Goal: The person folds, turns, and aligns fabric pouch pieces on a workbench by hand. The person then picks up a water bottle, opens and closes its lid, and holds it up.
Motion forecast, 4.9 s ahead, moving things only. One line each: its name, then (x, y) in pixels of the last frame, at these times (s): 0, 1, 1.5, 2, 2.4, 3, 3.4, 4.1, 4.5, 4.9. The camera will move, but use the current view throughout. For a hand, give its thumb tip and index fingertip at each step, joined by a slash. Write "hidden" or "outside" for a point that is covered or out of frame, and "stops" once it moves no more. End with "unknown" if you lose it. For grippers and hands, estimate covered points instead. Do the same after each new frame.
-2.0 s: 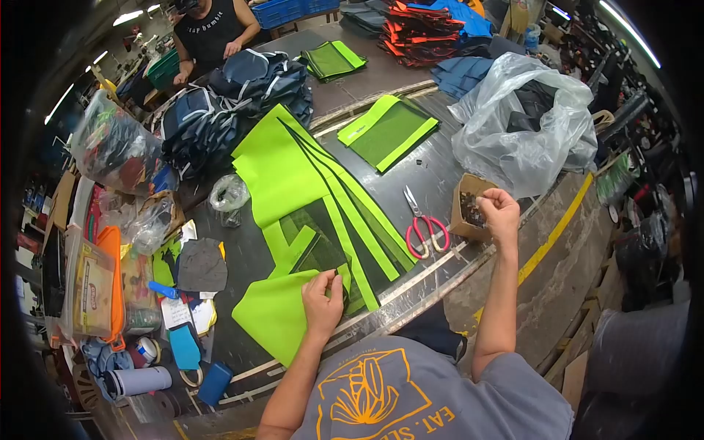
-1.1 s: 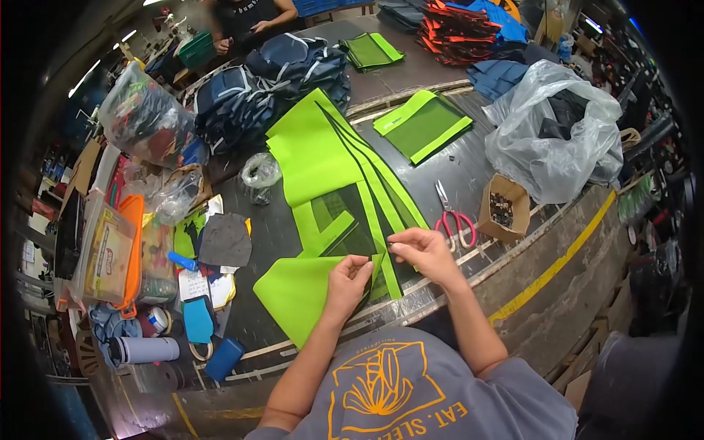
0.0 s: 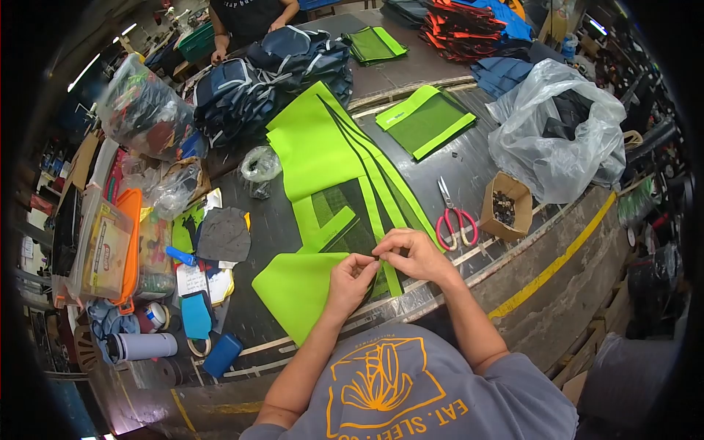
lime green mesh zipper pouch piece: (315, 277) (313, 280) (340, 292) (336, 305) (335, 308) (336, 309) (337, 309) (331, 304) (323, 298) (322, 300)
small black zipper slider: (376, 256) (373, 255) (385, 222) (367, 256) (365, 256) (364, 258) (361, 260) (357, 252) (343, 249) (342, 246)
left hand: (377, 264)/(375, 263) (354, 269)/(347, 253) (353, 258)/(351, 256) (356, 272)/(349, 264) (358, 271)/(348, 260) (356, 273)/(347, 261) (355, 272)/(345, 261) (354, 258)/(342, 255) (335, 252)/(320, 251) (336, 252)/(325, 243)
right hand: (385, 258)/(378, 252) (379, 260)/(377, 254) (394, 228)/(390, 223) (378, 257)/(373, 254) (375, 258)/(370, 254) (375, 259)/(370, 255) (374, 260)/(367, 257) (367, 253)/(360, 249) (346, 257)/(341, 245) (338, 255)/(342, 240)

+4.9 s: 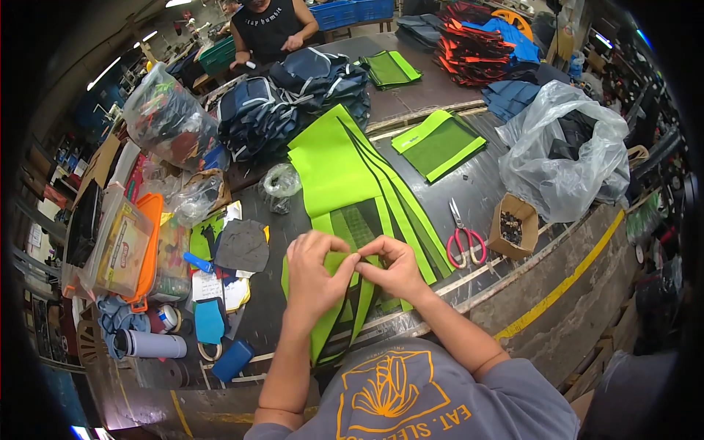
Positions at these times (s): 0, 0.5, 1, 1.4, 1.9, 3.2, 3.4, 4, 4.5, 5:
lime green mesh zipper pouch piece: (339, 308) (330, 271) (337, 267) (350, 309) (354, 302) (354, 302) (354, 302) (354, 306) (354, 306) (346, 277)
small black zipper slider: (360, 258) (371, 259) (387, 261) (379, 269) (379, 256) (381, 257) (381, 260) (381, 258) (382, 269) (385, 285)
left hand: (354, 264)/(345, 255) (373, 276)/(365, 266) (387, 276)/(383, 270) (378, 285)/(375, 266) (382, 269)/(381, 269) (387, 267)/(374, 271) (386, 266)/(376, 271) (384, 272)/(380, 273) (382, 269)/(382, 273) (336, 218)/(339, 226)
right hand: (356, 267)/(359, 253) (373, 262)/(376, 254) (389, 267)/(391, 259) (384, 270)/(384, 260) (384, 261)/(380, 254) (387, 256)/(381, 252) (386, 260)/(380, 255) (383, 265)/(380, 251) (388, 273)/(391, 264) (373, 290)/(378, 285)

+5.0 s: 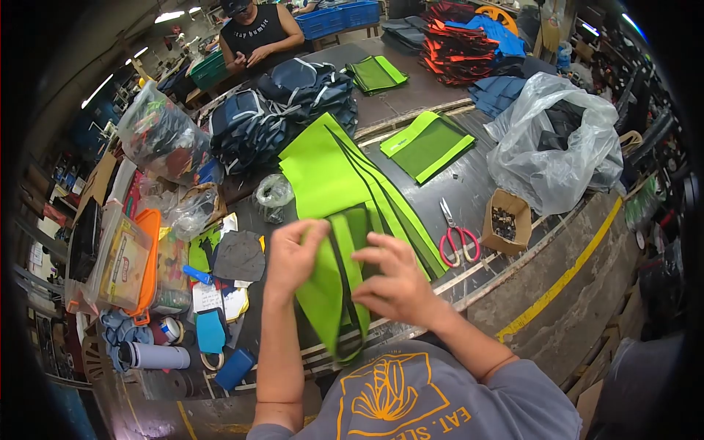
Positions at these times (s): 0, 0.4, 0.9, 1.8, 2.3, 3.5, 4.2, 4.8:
lime green mesh zipper pouch piece: (336, 280) (305, 282) (334, 327) (320, 314) (313, 314) (310, 315) (285, 273) (413, 291)
lime green mesh panel with logo: (428, 145) (428, 145) (428, 145) (428, 145) (428, 145) (354, 192) (349, 231) (349, 231)
small black zipper slider: (375, 287) (376, 304) (395, 274) hidden hidden hidden hidden hidden
left hand: (323, 224)/(327, 231) (222, 224)/(235, 227) (379, 308)/(386, 282) (372, 284)/(360, 250) (372, 287)/(363, 267) (346, 284)/(338, 280) (303, 201)/(297, 214) (395, 321)/(388, 324)
right hand: (362, 292)/(366, 287) (384, 307)/(385, 302) (397, 271)/(394, 265) (381, 248)/(377, 236) (375, 271)/(363, 275) (397, 215)/(398, 216) (317, 312)/(321, 298) (443, 194)/(434, 219)

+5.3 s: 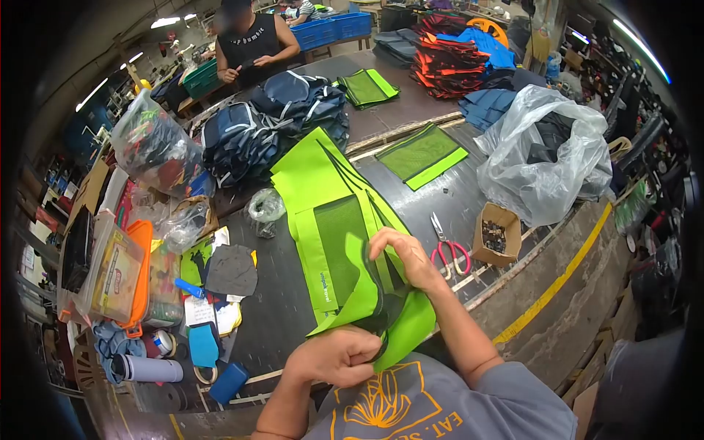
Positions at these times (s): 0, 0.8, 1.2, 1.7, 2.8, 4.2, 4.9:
lime green mesh zipper pouch piece: (383, 306) (292, 235) (294, 290) (293, 289) (367, 246) (364, 294) (369, 261)
left hand: (374, 366)/(352, 358) (323, 281)/(313, 311) (375, 292)/(359, 319) (380, 302)/(362, 326) (343, 325)/(314, 303) (337, 283)/(283, 251) (337, 274)/(323, 271)
right hand: (392, 234)/(372, 247) (433, 203)/(417, 200) (350, 262)/(347, 249) (354, 277)/(357, 274) (405, 220)/(403, 197) (374, 296)/(337, 288) (442, 223)/(429, 207)

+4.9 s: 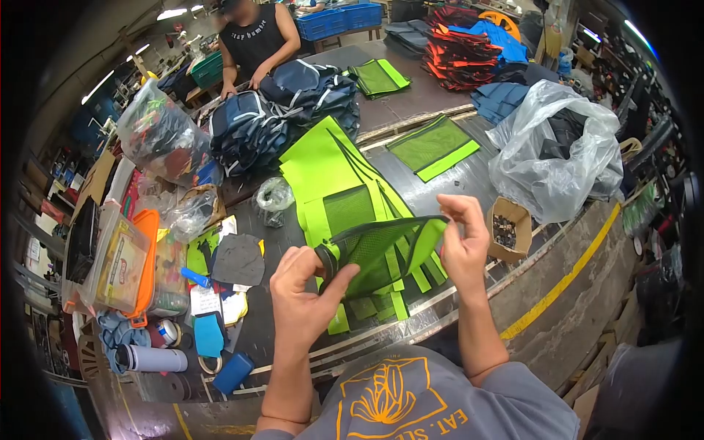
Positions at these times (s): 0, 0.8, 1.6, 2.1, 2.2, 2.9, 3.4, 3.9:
lime green mesh zipper pouch piece: (380, 253) (374, 279) (356, 302) (354, 307) (351, 314) (361, 307) (365, 269) (369, 266)
left hand: (347, 266)/(332, 262) (344, 288)/(336, 278) (349, 306)/(339, 295) (324, 318)/(315, 305) (313, 318)/(304, 305) (337, 308)/(328, 296) (327, 266)/(319, 267) (328, 264)/(330, 268)
right hand: (455, 217)/(442, 200) (426, 255)/(429, 240) (379, 304)/(374, 292) (394, 308)/(391, 296) (396, 312)/(393, 299) (396, 309)/(393, 295) (422, 268)/(422, 254) (404, 252)/(390, 260)

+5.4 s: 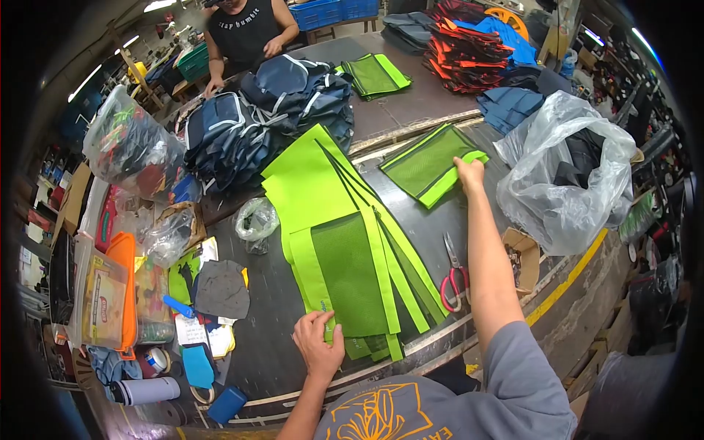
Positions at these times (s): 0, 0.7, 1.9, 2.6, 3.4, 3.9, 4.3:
lime green mesh zipper pouch piece: (435, 164) (441, 182) stops
lime green mesh panel with logo: (345, 274) (345, 274) (345, 274) (345, 274) (345, 274) (345, 274) (359, 293)
right hand: (453, 155)/(461, 159) (586, 327)/(516, 303) unknown

